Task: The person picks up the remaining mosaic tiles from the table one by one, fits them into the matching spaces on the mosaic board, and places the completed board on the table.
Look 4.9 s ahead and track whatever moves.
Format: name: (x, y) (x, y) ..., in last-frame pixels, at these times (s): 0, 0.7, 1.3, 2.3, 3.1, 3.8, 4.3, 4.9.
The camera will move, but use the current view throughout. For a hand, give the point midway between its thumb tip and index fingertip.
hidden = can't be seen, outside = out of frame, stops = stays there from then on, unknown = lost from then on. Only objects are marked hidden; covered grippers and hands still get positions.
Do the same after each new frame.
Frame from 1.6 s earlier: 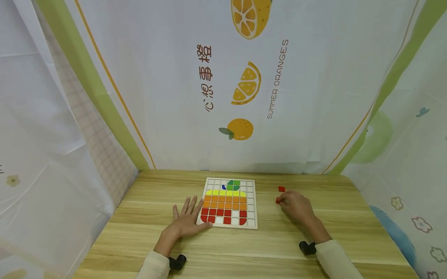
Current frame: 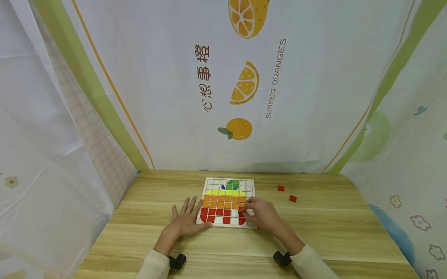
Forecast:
red square mosaic tile: (242, 209) (224, 217) (218, 220) stops
right hand: (239, 215) (221, 220) (215, 225) (216, 225) (236, 214) (268, 195) (277, 192) (278, 195)

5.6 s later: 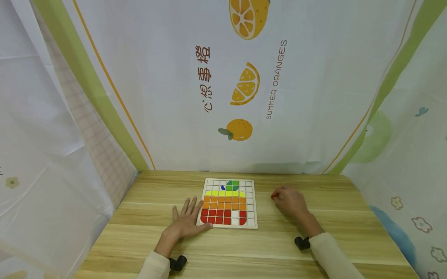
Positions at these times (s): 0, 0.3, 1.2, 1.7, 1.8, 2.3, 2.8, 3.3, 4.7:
red square mosaic tile: (275, 195) (265, 199) (238, 212) stops
right hand: (270, 199) (261, 203) (235, 217) (232, 219) (232, 218) (233, 218) (236, 218) (249, 213) (291, 202)

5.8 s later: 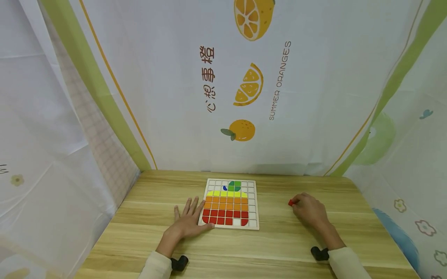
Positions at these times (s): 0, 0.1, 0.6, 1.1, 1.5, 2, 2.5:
red square mosaic tile: (291, 202) (290, 202) (279, 203) (265, 207) (250, 214) (237, 221) (237, 221)
right hand: (289, 205) (288, 206) (277, 207) (263, 211) (249, 218) (236, 225) (235, 225)

